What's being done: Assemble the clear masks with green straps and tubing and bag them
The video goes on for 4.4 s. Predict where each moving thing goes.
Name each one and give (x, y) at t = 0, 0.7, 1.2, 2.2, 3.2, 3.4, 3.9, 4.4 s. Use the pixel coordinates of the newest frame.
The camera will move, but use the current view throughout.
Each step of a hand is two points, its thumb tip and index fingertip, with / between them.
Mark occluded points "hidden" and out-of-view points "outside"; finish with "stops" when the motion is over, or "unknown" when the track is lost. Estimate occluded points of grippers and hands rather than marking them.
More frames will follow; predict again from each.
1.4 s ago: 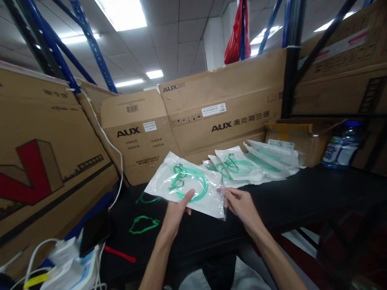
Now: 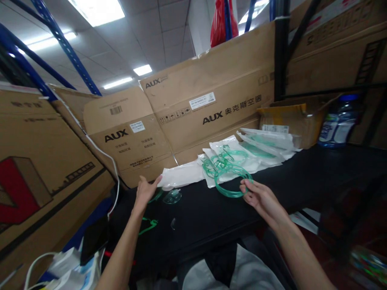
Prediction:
coiled green tubing: (233, 182) (229, 186) (223, 200) (222, 209) (222, 209) (221, 210) (220, 210) (223, 208)
clear oxygen mask: (223, 164) (215, 170) (206, 188) (210, 205) (205, 207) (205, 206) (193, 206) hidden
green elastic strap: (212, 168) (208, 173) (200, 199) (207, 230) (205, 237) (205, 239) (188, 240) hidden
right hand: (243, 181)/(240, 183) (240, 182)/(236, 186) (229, 190)/(229, 198) (221, 197)/(215, 200) (217, 202)/(212, 207) (216, 203)/(212, 208) (214, 203)/(208, 200) (231, 198)/(226, 190)

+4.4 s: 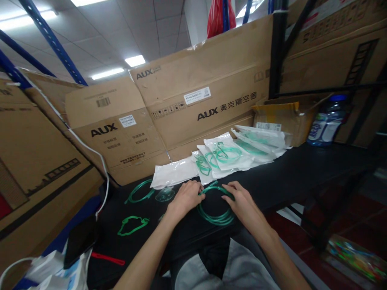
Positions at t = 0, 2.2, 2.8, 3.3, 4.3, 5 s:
coiled green tubing: (216, 205) (141, 191) (139, 193) stops
clear oxygen mask: hidden (185, 203) (185, 202) (195, 204) (195, 207) (198, 205)
green elastic strap: hidden (169, 219) (169, 219) (182, 226) (186, 238) (191, 235)
left hand: (204, 196)/(204, 192) (135, 186)/(129, 189) (164, 201)/(167, 203) (161, 218)/(163, 218) (193, 223)/(193, 226) (198, 207)/(200, 211)
right hand: (224, 194)/(219, 187) (221, 186)/(219, 182) (186, 205)/(185, 188) (199, 200)/(193, 194) stops

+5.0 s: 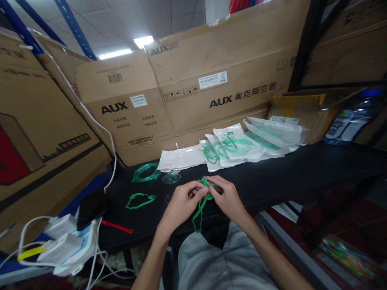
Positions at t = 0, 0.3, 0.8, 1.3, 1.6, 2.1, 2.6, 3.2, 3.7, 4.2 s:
green elastic strap: (199, 212) (197, 208) (206, 210) (201, 211) (200, 212) (199, 212) (210, 216) (208, 215) (206, 214) (199, 213)
left hand: (207, 188)/(208, 193) (200, 188)/(198, 202) (196, 180)/(196, 183) (202, 183)/(201, 190) (202, 186)/(201, 193) (202, 185)/(201, 188) (207, 202)/(206, 208) (209, 197)/(207, 196) (205, 194)/(203, 195) (201, 192)/(199, 197)

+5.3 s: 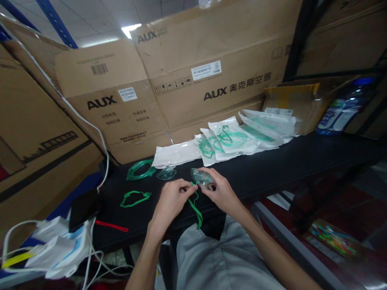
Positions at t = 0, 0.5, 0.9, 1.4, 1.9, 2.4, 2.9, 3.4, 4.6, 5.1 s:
clear oxygen mask: (202, 178) (210, 171) (208, 172) (207, 174) (204, 174) (198, 177) (200, 181) (201, 183) (203, 182) (204, 183)
green elastic strap: (195, 209) (152, 181) (133, 199) (138, 194) (132, 196) stops
small metal nose clip: hidden hidden hidden hidden hidden (191, 176) (194, 181) (197, 184) (199, 177) (200, 177)
left hand: (197, 186)/(195, 195) (141, 173)/(140, 175) (131, 188)/(128, 193) (145, 190)/(145, 185) (166, 175)/(167, 175) (189, 172)/(195, 177) (194, 180)/(199, 178) (196, 182)/(201, 181) (199, 180)/(200, 183) (201, 180)/(203, 184)
right hand: (203, 186)/(197, 172) (208, 180)/(208, 166) (207, 180)/(205, 166) (202, 182)/(204, 168) (201, 179)/(200, 169) (199, 182)/(197, 172) (200, 181)/(196, 174) (201, 183)/(197, 179) (202, 179)/(198, 174) (204, 179)/(199, 174)

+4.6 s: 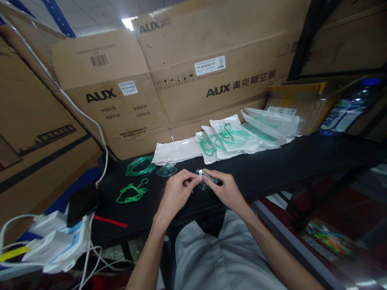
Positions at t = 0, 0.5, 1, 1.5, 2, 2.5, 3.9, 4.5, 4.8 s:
clear oxygen mask: (205, 180) (205, 181) (209, 184) (206, 180) (201, 182) (200, 182) (170, 167) (169, 169) (166, 168)
small metal nose clip: (200, 174) (202, 175) (201, 179) (193, 180) (174, 172) (165, 192) (162, 194) stops
left hand: (201, 178)/(201, 181) (203, 177)/(204, 182) (204, 183)/(207, 176) (196, 185)/(198, 176) (182, 175)/(182, 168) (170, 196)/(170, 186) (164, 170)/(165, 160) (161, 170)/(165, 164) (159, 171)/(165, 164)
right hand: (204, 177)/(199, 171) (206, 177)/(200, 172) (204, 176)/(200, 176) (201, 185)/(198, 175) (199, 185)/(197, 177) (199, 184)/(197, 177) (173, 171)/(167, 164) (174, 171)/(164, 166) (170, 170)/(164, 161)

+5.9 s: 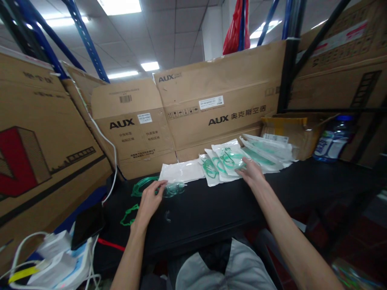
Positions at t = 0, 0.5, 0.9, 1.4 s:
white and clear plastic pouch: (233, 158) (213, 157) (204, 171) (176, 159)
mask with green strap and coiled tubing: (232, 160) (216, 158) (208, 172) (234, 176)
left hand: (165, 184)/(168, 183) (183, 172)/(186, 170) (183, 165)/(187, 171) (159, 164)/(163, 165)
right hand: (240, 157)/(244, 159) (230, 159)/(233, 162) (227, 172)/(226, 173) (251, 176)/(249, 165)

